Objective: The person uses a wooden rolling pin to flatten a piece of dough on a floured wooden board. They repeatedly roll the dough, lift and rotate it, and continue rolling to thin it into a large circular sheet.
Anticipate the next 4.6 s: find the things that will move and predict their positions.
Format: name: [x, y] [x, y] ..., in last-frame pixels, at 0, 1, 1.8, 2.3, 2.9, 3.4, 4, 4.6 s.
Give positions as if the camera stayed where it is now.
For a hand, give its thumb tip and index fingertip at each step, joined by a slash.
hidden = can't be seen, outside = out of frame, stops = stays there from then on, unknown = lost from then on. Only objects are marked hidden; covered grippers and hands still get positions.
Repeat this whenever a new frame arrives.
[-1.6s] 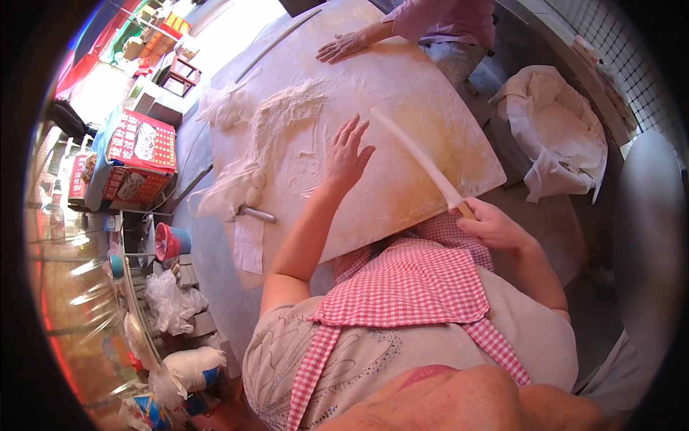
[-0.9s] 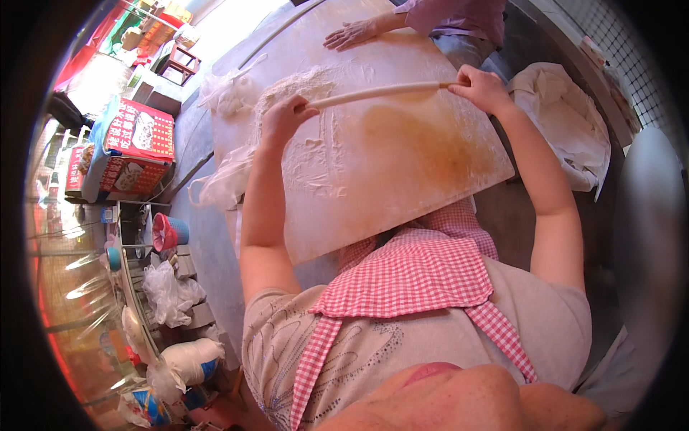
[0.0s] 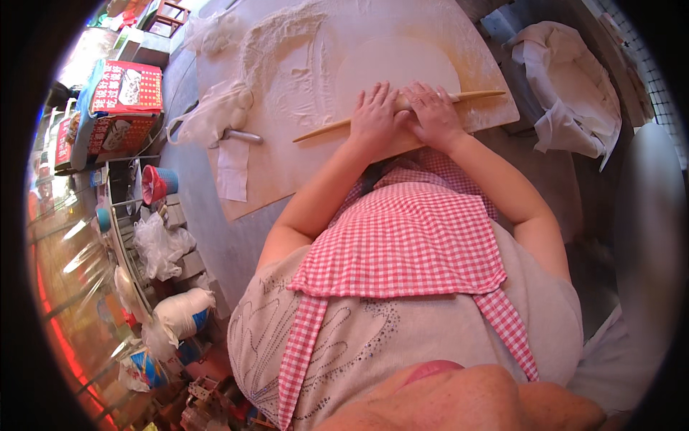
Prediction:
tapered wooden rolling pin: [401, 110] [387, 68] [386, 35] [402, 130] [400, 135] [421, 88] [394, 67] [398, 84]
round thin dough sheet: [398, 73] [383, 64] [386, 35] [405, 86] [405, 86] [434, 86] [393, 96] [400, 78]
left hand: [407, 121]/[397, 92] [359, 82]/[356, 66] [329, 44]/[319, 37] [342, 146]/[338, 121] [356, 112]/[342, 83] [406, 72]/[414, 74] [323, 69]/[317, 61] [374, 111]/[358, 80]
right hand: [405, 120]/[407, 89] [417, 71]/[415, 60] [429, 47]/[438, 12] [473, 137]/[476, 118] [470, 164]/[471, 154] [440, 148]/[437, 137] [475, 86]/[484, 90] [441, 91]/[449, 64]

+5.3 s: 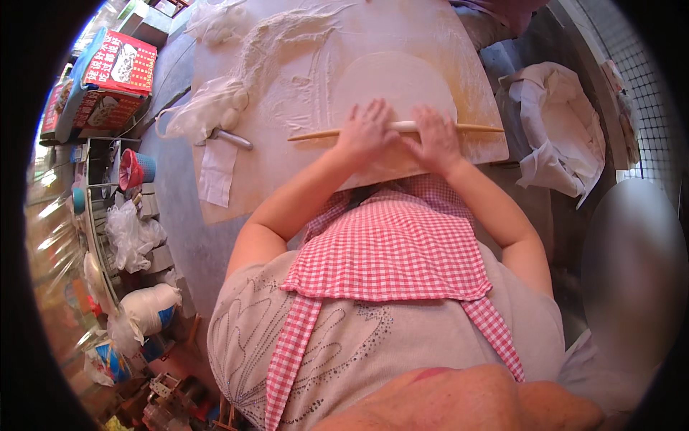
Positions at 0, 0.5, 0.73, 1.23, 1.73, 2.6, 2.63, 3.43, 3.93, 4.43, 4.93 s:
tapered wooden rolling pin: [398, 127] [390, 82] [394, 95] [398, 63] [395, 77] [396, 138] [403, 131] [402, 136] [405, 88] [416, 84] [394, 82]
round thin dough sheet: [396, 95] [389, 75] [391, 89] [397, 62] [395, 67] [399, 100] [399, 100] [399, 100] [402, 99] [432, 99] [396, 107]
left hand: [394, 136]/[387, 103] [366, 99]/[361, 72] [362, 114]/[362, 91] [335, 39]/[332, 32] [332, 74]/[330, 62] [365, 126]/[357, 97] [369, 124]/[361, 95] [365, 138]/[358, 106] [348, 106]/[333, 98] [400, 90]/[401, 76] [330, 79]/[323, 67]
right hand: [403, 143]/[415, 108] [409, 95]/[417, 70] [425, 101]/[425, 90] [437, 31]/[458, 23] [448, 101]/[464, 66] [470, 151]/[475, 145] [476, 142]/[480, 136] [476, 174]/[480, 167] [452, 167]/[455, 153] [429, 162]/[430, 157] [474, 115]/[481, 118]

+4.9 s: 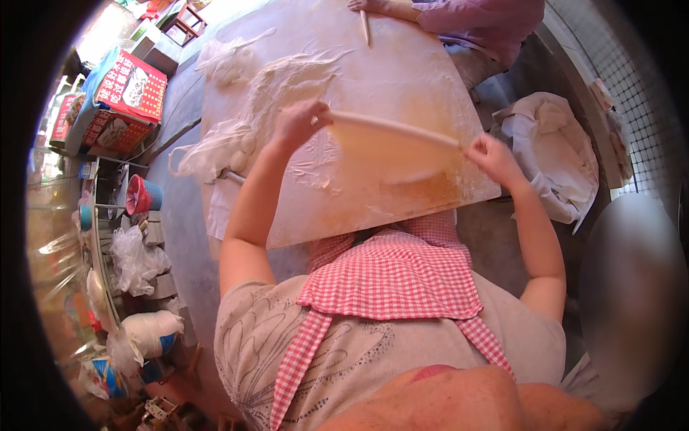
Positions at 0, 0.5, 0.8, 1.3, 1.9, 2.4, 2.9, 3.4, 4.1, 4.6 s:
tapered wooden rolling pin: [390, 126] [388, 148] [390, 166] [394, 167] [385, 121] [397, 129] [385, 104] [386, 199] [406, 159] [415, 172]
round thin dough sheet: [392, 151] [393, 139] [391, 143] [391, 135] [385, 113] [396, 126] [385, 104] [398, 146] stops
left hand: [330, 124]/[324, 112] [351, 162]/[343, 140] [372, 192]/[361, 159] [390, 173]/[383, 145] [362, 135]/[359, 115] [342, 101]/[336, 89] [328, 100]/[324, 89] [329, 196]/[333, 179] [369, 170]/[359, 139] [374, 178]/[363, 145]
right hand: [465, 153]/[473, 155] [448, 152]/[458, 137] [420, 188]/[429, 159] [403, 180]/[413, 149] [412, 128]/[415, 112] [430, 90]/[441, 82] [430, 118]/[445, 86] [454, 205]/[460, 191] [480, 164]/[482, 159] [489, 184]/[492, 166]

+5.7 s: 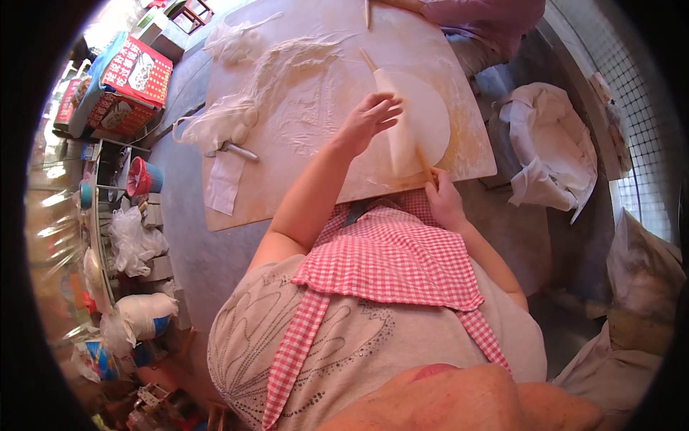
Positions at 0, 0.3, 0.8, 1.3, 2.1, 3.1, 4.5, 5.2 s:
tapered wooden rolling pin: [402, 116] [413, 117] [388, 80] [391, 136] [390, 136] [399, 100] [383, 156] [423, 152]
round thin dough sheet: [411, 122] [414, 117] [393, 81] [397, 129] [392, 116] [398, 99] [396, 121] [396, 121]
left hand: [383, 100]/[390, 102] [373, 101]/[372, 84] [324, 81]/[317, 75] [365, 150]/[359, 123] [380, 138]/[372, 113] [344, 71]/[336, 60] [360, 124]/[350, 100] [382, 173]/[380, 140]
right hand: [427, 182]/[430, 170] [449, 187]/[441, 189] [470, 103]/[479, 107] [432, 147]/[441, 124] [413, 136]/[422, 108] [433, 68]/[450, 56] [449, 185]/[453, 178] [497, 164]/[500, 148]

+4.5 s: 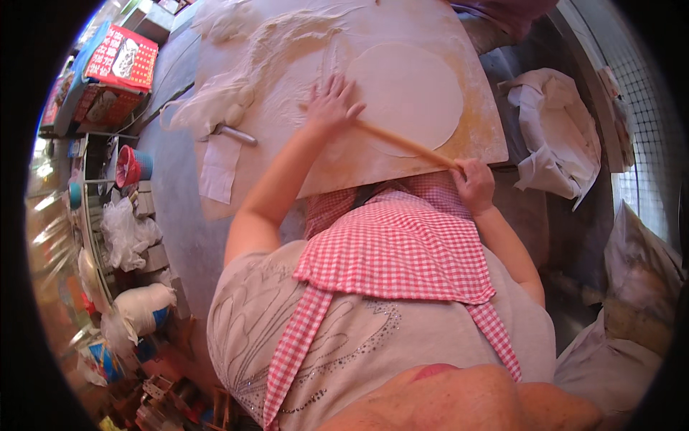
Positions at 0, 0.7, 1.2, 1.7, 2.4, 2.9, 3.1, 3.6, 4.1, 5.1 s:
tapered wooden rolling pin: [388, 136] [432, 134] [380, 148] [415, 92] [469, 39] [465, 15] outside outside outside outside
round thin dough sheet: [405, 100] [405, 100] [405, 100] [402, 98] [450, 53] [456, 30] [447, 5] outside outside outside
tapered wooden rolling pin: outside outside outside outside outside outside outside [279, 23] [268, 38] [380, 74]
thin plastic bag of dough pieces: [210, 106] [210, 106] [210, 106] [210, 106] [210, 106] [210, 106] [210, 106] [210, 106] [210, 106] [225, 110]
left hand: [363, 102]/[351, 76] [387, 154]/[384, 118] [342, 129]/[333, 99] [359, 93]/[347, 89] [364, 50]/[360, 46] [375, 4]/[362, 5] [359, 2]/[354, 12] [279, 130]/[289, 148] [297, 162]/[307, 175] [256, 124]/[257, 125]
right hand: [456, 167]/[461, 160] [504, 147]/[508, 131] [445, 188]/[445, 175] [445, 162]/[445, 140] [506, 133]/[488, 143] [519, 109]/[498, 118] [509, 76]/[491, 84] outside [357, 12]/[376, 9] [452, 115]/[460, 114]

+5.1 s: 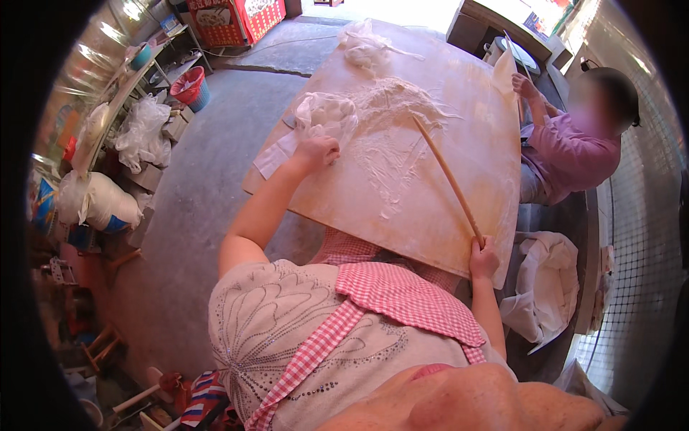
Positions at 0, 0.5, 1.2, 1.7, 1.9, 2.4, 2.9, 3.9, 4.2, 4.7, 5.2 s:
tapered wooden rolling pin: [450, 179] [452, 178] [451, 179] [461, 173] [461, 173] [474, 172] stops
small dough ball: hidden hidden [298, 112] [418, 172] [416, 175] [419, 175] [413, 178] stops
left hand: [336, 149]/[335, 149] [325, 127]/[319, 113] [289, 106]/[304, 103] [417, 180]/[426, 170] [431, 159]/[432, 143] [439, 191]/[445, 167] [450, 207]/[449, 202] [412, 139]/[406, 131] [432, 169]/[433, 163] [430, 189]/[437, 159] [417, 165]/[427, 156]
right hand: [475, 238]/[481, 240] [477, 239]/[481, 242] [477, 239]/[482, 242] [477, 236]/[481, 239] [475, 237]/[480, 239] [476, 234]/[480, 236] [475, 233]/[479, 236] [475, 236]/[478, 238] [474, 236]/[479, 238] [471, 233]/[476, 235] [471, 225]/[476, 227]

